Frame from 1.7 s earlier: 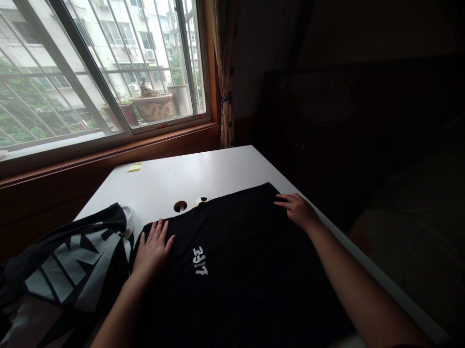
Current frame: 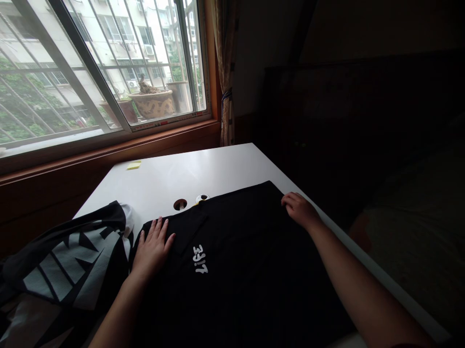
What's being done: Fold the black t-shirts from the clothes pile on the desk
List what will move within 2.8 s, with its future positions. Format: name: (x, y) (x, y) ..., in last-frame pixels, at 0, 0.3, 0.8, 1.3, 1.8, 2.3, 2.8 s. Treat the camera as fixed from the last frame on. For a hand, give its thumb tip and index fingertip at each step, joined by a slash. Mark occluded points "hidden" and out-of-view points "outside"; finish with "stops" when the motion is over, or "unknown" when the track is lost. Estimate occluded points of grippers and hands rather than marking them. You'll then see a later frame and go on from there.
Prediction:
right hand: (289, 204)/(281, 206) (291, 204)/(283, 207) (292, 203)/(277, 197) (292, 203)/(276, 198) (289, 205)/(280, 208) (295, 208)/(282, 200) (300, 213)/(289, 204)

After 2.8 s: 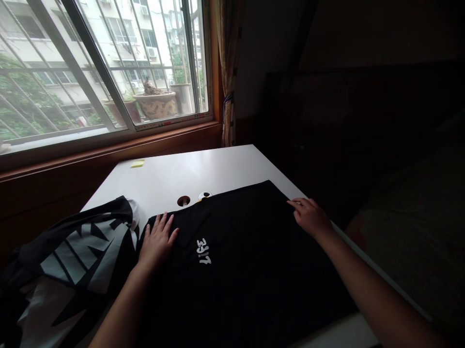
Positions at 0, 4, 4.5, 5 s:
black t-shirt with white and yellow print: (241, 257) (241, 240) (238, 243) (243, 271)
left hand: (176, 230)/(173, 216) (167, 228)/(166, 228) (170, 232)/(169, 231) (160, 270)/(163, 264)

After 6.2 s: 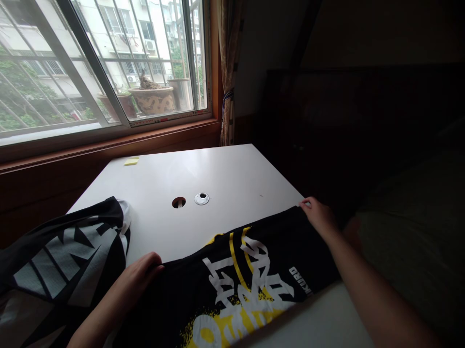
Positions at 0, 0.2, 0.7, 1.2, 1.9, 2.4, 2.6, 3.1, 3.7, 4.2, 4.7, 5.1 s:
left hand: (164, 266)/(161, 270) (164, 265)/(160, 269) (164, 259)/(170, 248) (200, 280)/(204, 252) (183, 264)/(183, 240) (176, 261)/(174, 239) (171, 259)/(168, 239) (200, 285)/(207, 258) (190, 286)/(197, 259) (183, 282)/(188, 256) (168, 285)/(177, 266) (157, 328)/(167, 294)
right hand: (300, 204)/(302, 205) (300, 201)/(301, 202) (292, 203)/(289, 197) (271, 236)/(266, 217) (236, 270)/(228, 243) (276, 227)/(273, 211) (280, 223)/(277, 208) (282, 222)/(278, 208) (285, 219)/(281, 206) stops

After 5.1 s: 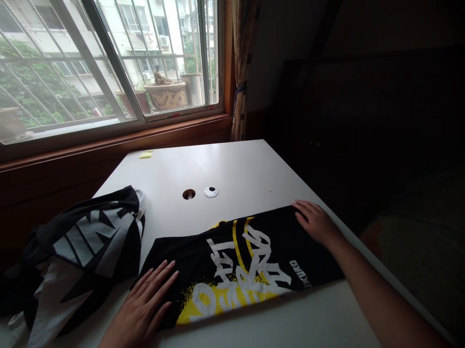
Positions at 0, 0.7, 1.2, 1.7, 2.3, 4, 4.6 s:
black t-shirt with white and yellow print: (241, 263) (241, 244) (240, 245) (239, 246) (243, 244) (252, 245) (217, 254)
left hand: (167, 303)/(177, 275) (155, 289)/(163, 276) (138, 292)/(147, 289) (196, 274)/(200, 248) (187, 244)/(187, 223) (173, 240)/(173, 222) (163, 237)/(166, 228)
right hand: (298, 214)/(291, 204) (277, 210)/(273, 207) (224, 285)/(222, 283) (229, 261)/(221, 253) (283, 222)/(281, 206) (338, 214)/(340, 218) (195, 255)/(193, 246)

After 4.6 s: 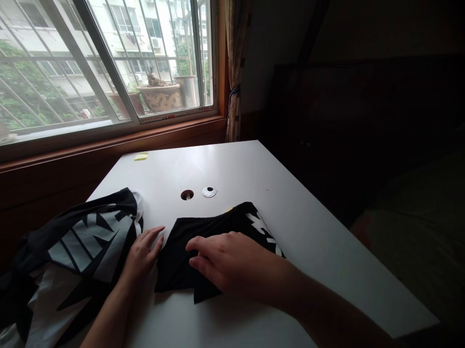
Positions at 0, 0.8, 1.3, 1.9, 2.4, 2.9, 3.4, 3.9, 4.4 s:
black t-shirt with white and yellow print: (219, 251) (230, 263) (241, 267) (246, 265) (244, 264) (240, 268) (231, 272) (227, 272) (227, 270)
left hand: (163, 237)/(166, 229) (186, 252)/(191, 243) (206, 268)/(216, 246) (208, 253)/(223, 248) (215, 272)/(228, 250) (195, 235)/(203, 226) (175, 258)/(186, 255) (183, 254)/(187, 243) (179, 250)/(187, 244)
right hand: (200, 251)/(197, 244) (277, 233)/(270, 217) (281, 306)/(268, 289) (282, 287)/(272, 288) (287, 273)/(277, 275) (282, 298)/(271, 298) outside/(244, 342) (236, 236)/(230, 221) (251, 208)/(247, 198)

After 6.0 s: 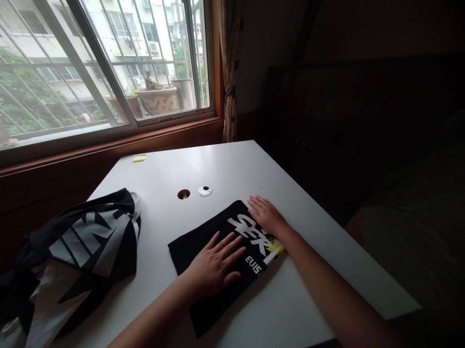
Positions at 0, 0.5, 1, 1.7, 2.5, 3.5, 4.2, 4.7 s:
black t-shirt with white and yellow print: (221, 262) (216, 257) (195, 242) (208, 255) (245, 262) stops
left hand: (241, 277)/(250, 250) (215, 261)/(219, 233) (199, 244)/(196, 224) (186, 242)/(187, 234) (187, 233)/(192, 228) (188, 230)/(194, 225) (188, 228)/(192, 223) (206, 244)/(208, 223)
right hand: (250, 210)/(246, 200) (250, 211)/(247, 201) (242, 218)/(240, 218) (244, 227)/(244, 230) (244, 226)/(245, 222) (243, 223)/(244, 219) (243, 223)/(245, 220) (240, 224)/(231, 210)

